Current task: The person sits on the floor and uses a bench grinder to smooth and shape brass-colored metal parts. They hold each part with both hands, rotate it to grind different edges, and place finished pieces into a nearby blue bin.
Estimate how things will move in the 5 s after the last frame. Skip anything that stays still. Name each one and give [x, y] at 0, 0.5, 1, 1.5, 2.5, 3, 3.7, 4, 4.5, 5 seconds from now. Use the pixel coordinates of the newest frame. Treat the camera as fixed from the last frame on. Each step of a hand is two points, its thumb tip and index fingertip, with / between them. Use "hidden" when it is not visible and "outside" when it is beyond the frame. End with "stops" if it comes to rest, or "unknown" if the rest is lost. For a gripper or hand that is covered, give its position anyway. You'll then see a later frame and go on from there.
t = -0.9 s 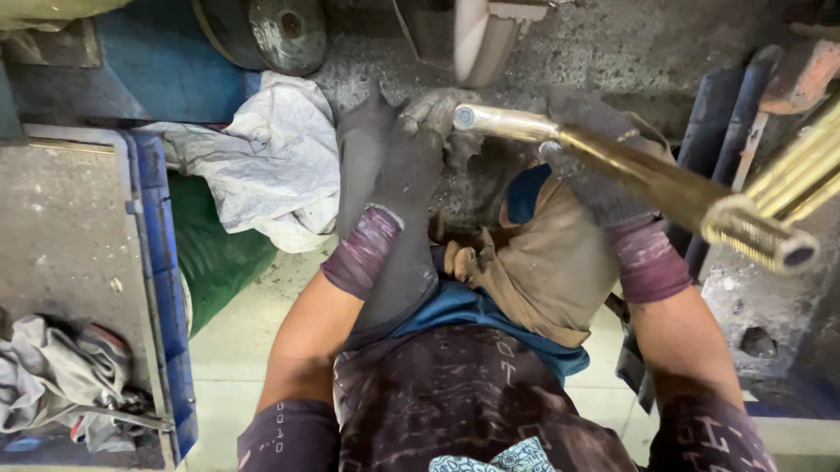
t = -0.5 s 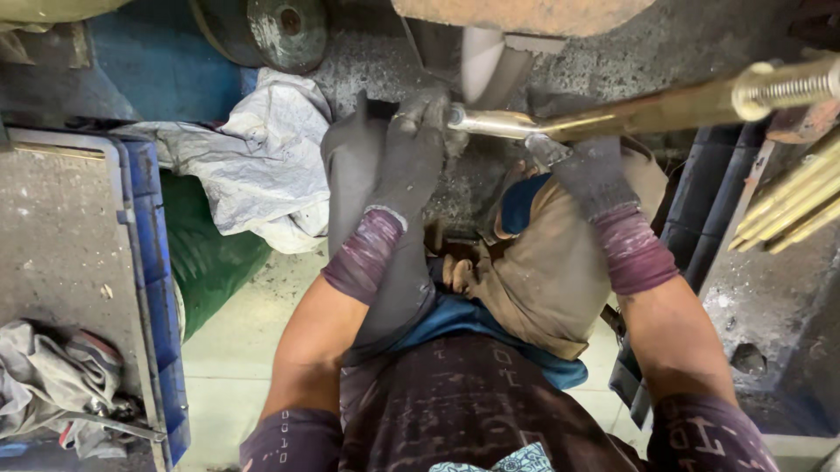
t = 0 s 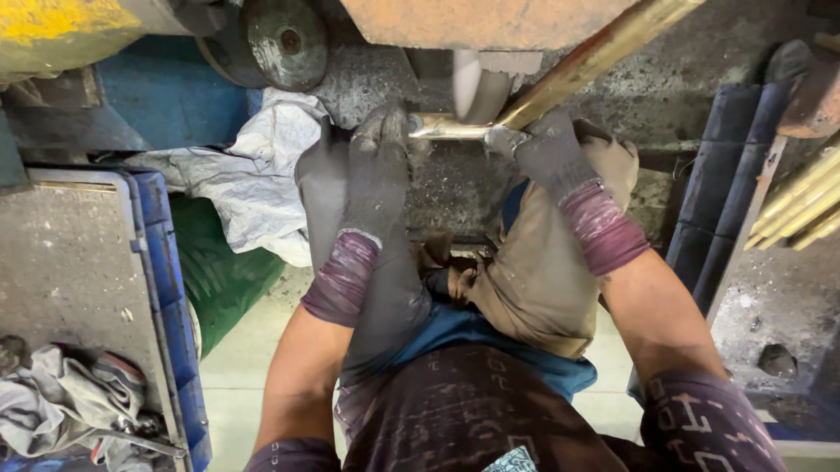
L-shaped brass part: [558, 85] [564, 100] [537, 101] [578, 102] [590, 93] [564, 88] [595, 95] [550, 135] [599, 87] [606, 81]
left hand: [397, 151]/[396, 120] [429, 135]/[425, 110] [416, 109]/[430, 110] [443, 125]/[449, 99] [454, 132]/[461, 107] [445, 122]/[448, 92] [459, 127]/[462, 98] [452, 121]/[455, 94] [448, 138]/[454, 136] [466, 136]/[471, 123]
right hand: [490, 135]/[523, 105] [528, 134]/[536, 120] [518, 124]/[529, 106] [547, 133]/[556, 124] [573, 123]/[581, 122] [564, 103]/[567, 100] [575, 136]/[575, 107] [570, 137]/[577, 98] [554, 133]/[567, 131] [559, 122]/[583, 115]

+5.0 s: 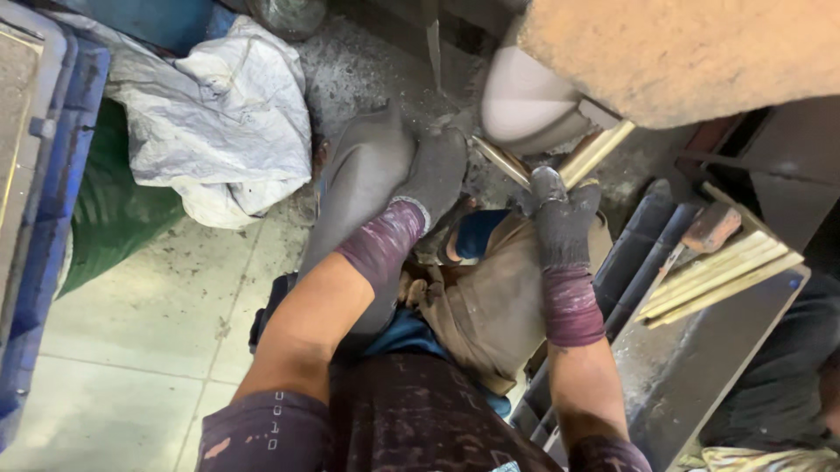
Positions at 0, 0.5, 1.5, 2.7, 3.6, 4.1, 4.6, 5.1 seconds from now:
L-shaped brass part: [584, 156] [592, 159] [597, 417] [473, 200] [435, 148] [475, 156] [477, 182] [448, 194]
reddish polishing compound bar: [711, 227] [711, 227] [711, 227] [746, 228] [491, 186] [669, 246] [776, 271] [724, 248]
left hand: [452, 154]/[459, 145] [467, 137]/[476, 138] outside [449, 209]/[445, 183] [436, 176]/[426, 149] [464, 180]/[428, 166] [466, 204]/[459, 178] [440, 220]/[430, 190]
right hand: [540, 174]/[558, 175] [551, 173]/[550, 182] [536, 378]/[559, 363] [716, 235]/[716, 240] [459, 194]/[483, 188] [633, 234]/[655, 222] [753, 266]/[755, 274] [686, 362]/[688, 358]

